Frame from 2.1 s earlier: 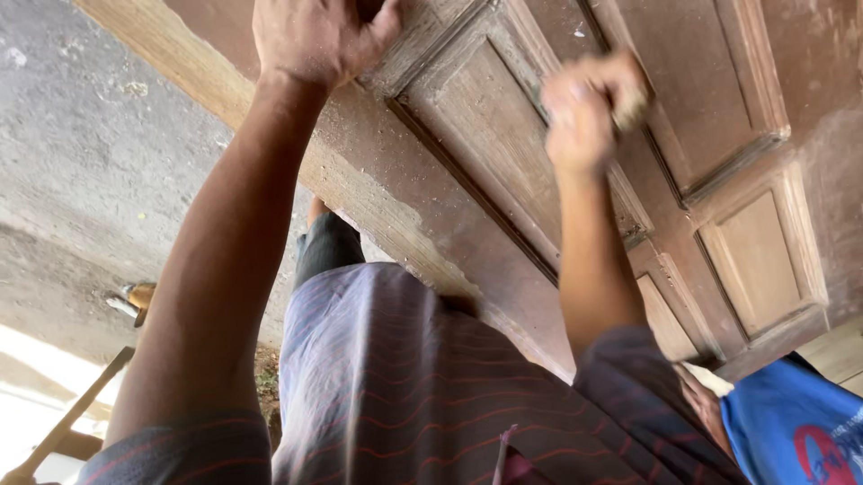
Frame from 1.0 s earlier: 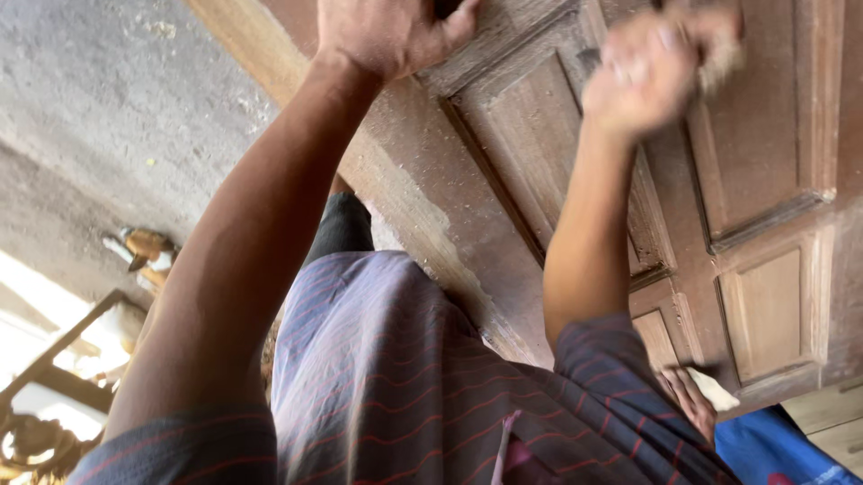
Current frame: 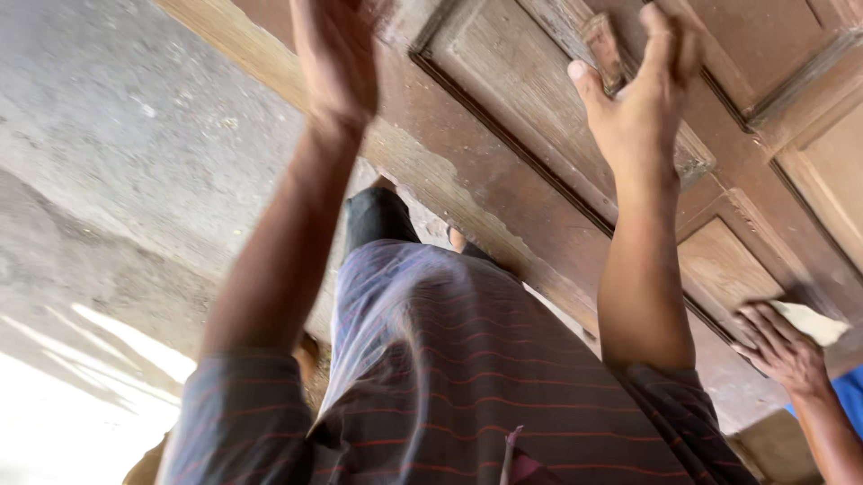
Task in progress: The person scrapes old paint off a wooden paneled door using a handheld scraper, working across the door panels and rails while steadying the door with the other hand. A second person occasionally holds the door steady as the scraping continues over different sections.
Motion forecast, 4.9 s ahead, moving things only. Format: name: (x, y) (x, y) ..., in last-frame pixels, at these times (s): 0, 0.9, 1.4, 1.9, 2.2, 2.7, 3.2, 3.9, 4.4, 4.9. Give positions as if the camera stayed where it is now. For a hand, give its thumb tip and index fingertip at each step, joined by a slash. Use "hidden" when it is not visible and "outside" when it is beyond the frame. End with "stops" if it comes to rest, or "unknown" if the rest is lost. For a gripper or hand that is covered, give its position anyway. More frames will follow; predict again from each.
wooden-handled paint scraper: (604, 51) (604, 51) (587, 97) (706, 221) (725, 172) (709, 168) (716, 174) (736, 168) (670, 113) (728, 171)
right hand: (568, 76)/(617, 33) (521, 142)/(540, 132) (579, 122)/(607, 116) (674, 203)/(683, 202) (692, 152)/(702, 172) (704, 172)/(740, 179) (694, 173)/(697, 164) (752, 152)/(739, 149) (656, 136)/(661, 135) (750, 183)/(731, 172)

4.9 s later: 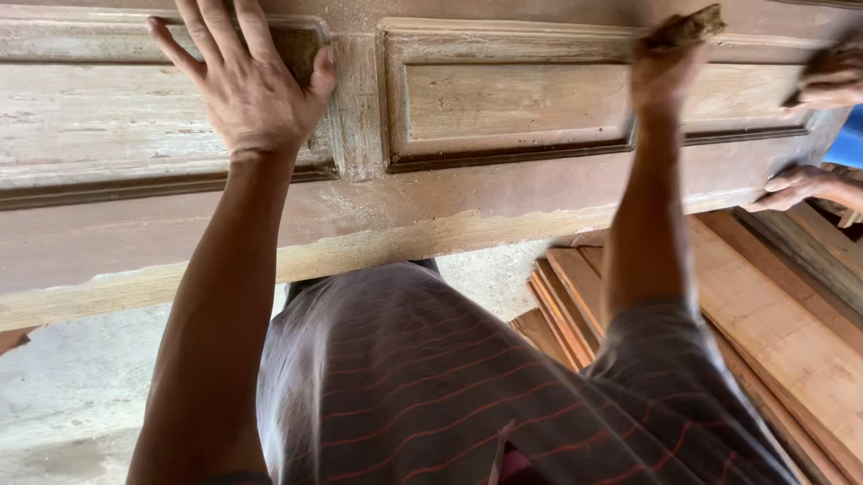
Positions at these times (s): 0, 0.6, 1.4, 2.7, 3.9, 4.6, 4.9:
wooden-handled paint scraper: (680, 32) (688, 21) (597, 32) (501, 141) (697, 88) (646, 15) (611, 17)
left hand: (323, 44)/outside (320, 38)/outside (322, 34)/outside (216, 247)/(222, 244) (306, 90)/(252, 47) (341, 103)/(265, 67) (338, 103)/(262, 68)
right hand: (697, 8)/(673, 11) outside (585, 23)/outside (462, 132)/(473, 129) (644, 60)/(647, 60) outside outside

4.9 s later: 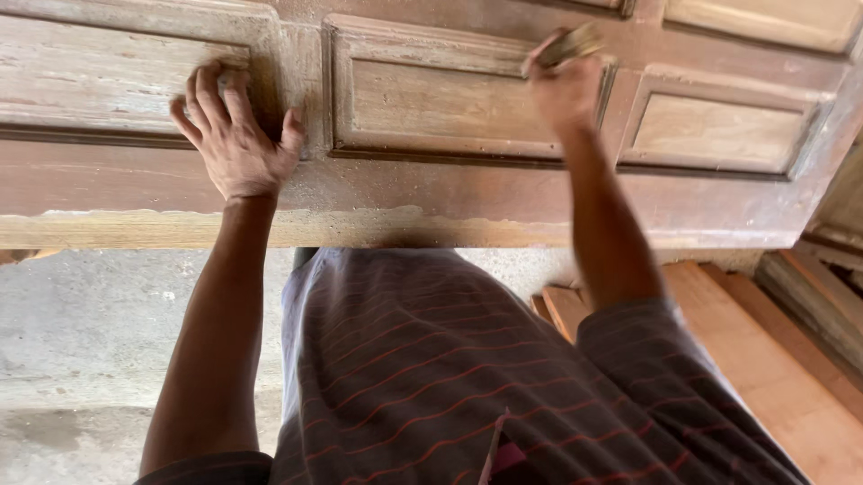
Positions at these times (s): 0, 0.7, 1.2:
wooden-handled paint scraper: (565, 50) (620, 77) (581, 60)
right hand: (627, 21)/(603, 11) (563, 60)/(571, 52) (557, 57)/(566, 55)

